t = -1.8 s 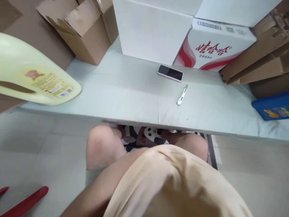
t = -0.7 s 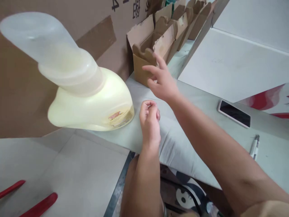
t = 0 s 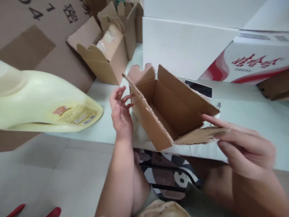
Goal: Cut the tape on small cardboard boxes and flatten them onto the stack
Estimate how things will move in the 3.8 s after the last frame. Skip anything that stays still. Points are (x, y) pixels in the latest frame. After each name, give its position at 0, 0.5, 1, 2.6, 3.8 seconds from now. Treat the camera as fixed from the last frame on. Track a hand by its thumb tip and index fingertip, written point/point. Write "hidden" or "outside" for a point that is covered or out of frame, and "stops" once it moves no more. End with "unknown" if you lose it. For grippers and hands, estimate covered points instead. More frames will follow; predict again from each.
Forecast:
small brown cardboard box: (169, 108) (170, 113) (173, 121) (150, 102) (170, 107)
left hand: (114, 103)/(118, 89) (150, 101)/(152, 99) (160, 104)/(157, 93) (142, 111)/(150, 108) (167, 121)/(168, 101)
right hand: (215, 142)/(209, 148) (209, 124)/(228, 106) (215, 131)/(201, 128) (208, 153)/(212, 128) (199, 145)/(195, 135)

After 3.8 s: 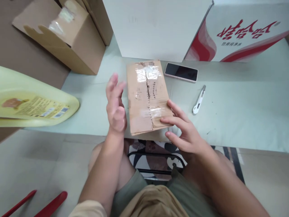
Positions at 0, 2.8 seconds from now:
white utility knife: (199, 100) (205, 139)
left hand: (124, 109)/(127, 88) (141, 126)/(139, 99)
right hand: (166, 133)/(159, 122) (207, 139)/(192, 136)

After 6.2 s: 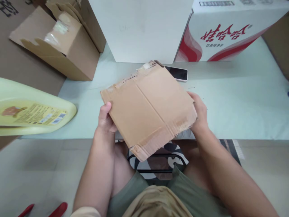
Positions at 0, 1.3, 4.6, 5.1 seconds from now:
small brown cardboard box: (148, 110) (137, 100) (267, 39) (267, 39)
left hand: (109, 101)/(122, 99) (93, 102)/(109, 97) (105, 87)/(125, 90) (105, 85)/(125, 90)
right hand: (179, 105)/(181, 95) (155, 129)/(156, 132) outside/(288, 37) (261, 57)/(271, 53)

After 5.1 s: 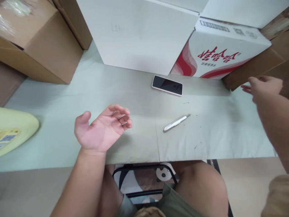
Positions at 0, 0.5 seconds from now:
left hand: (87, 108)/(117, 110) (46, 117)/(73, 118)
right hand: (245, 83)/(254, 81) (207, 72)/(209, 74)

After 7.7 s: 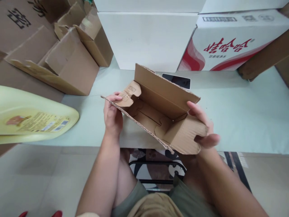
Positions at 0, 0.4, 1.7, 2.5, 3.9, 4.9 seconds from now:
small brown cardboard box: (154, 112) (152, 110) (153, 97) (145, 126) (147, 127) (149, 128)
left hand: (113, 105)/(120, 101) (114, 107)/(121, 104) (122, 103)/(134, 116) (122, 113)/(118, 97) (122, 113)/(120, 104) (126, 115)/(120, 102)
right hand: (218, 140)/(183, 103) (183, 119)/(198, 91) (175, 131)/(170, 109) (168, 135)/(156, 122) unknown

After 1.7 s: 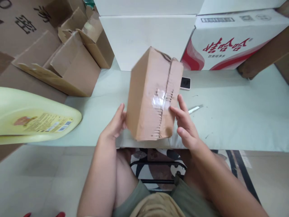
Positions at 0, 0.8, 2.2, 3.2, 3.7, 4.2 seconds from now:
small brown cardboard box: (154, 96) (146, 125) (148, 125) (151, 126) (150, 126) hidden
white utility knife: (195, 109) (195, 109) hidden hidden hidden (196, 117)
left hand: (123, 102)/(135, 116) (124, 113)/(119, 97) (124, 113)/(122, 104) (127, 114)/(122, 102) (127, 113)/(122, 102) unknown
right hand: (176, 129)/(170, 108) (169, 133)/(157, 120) unknown

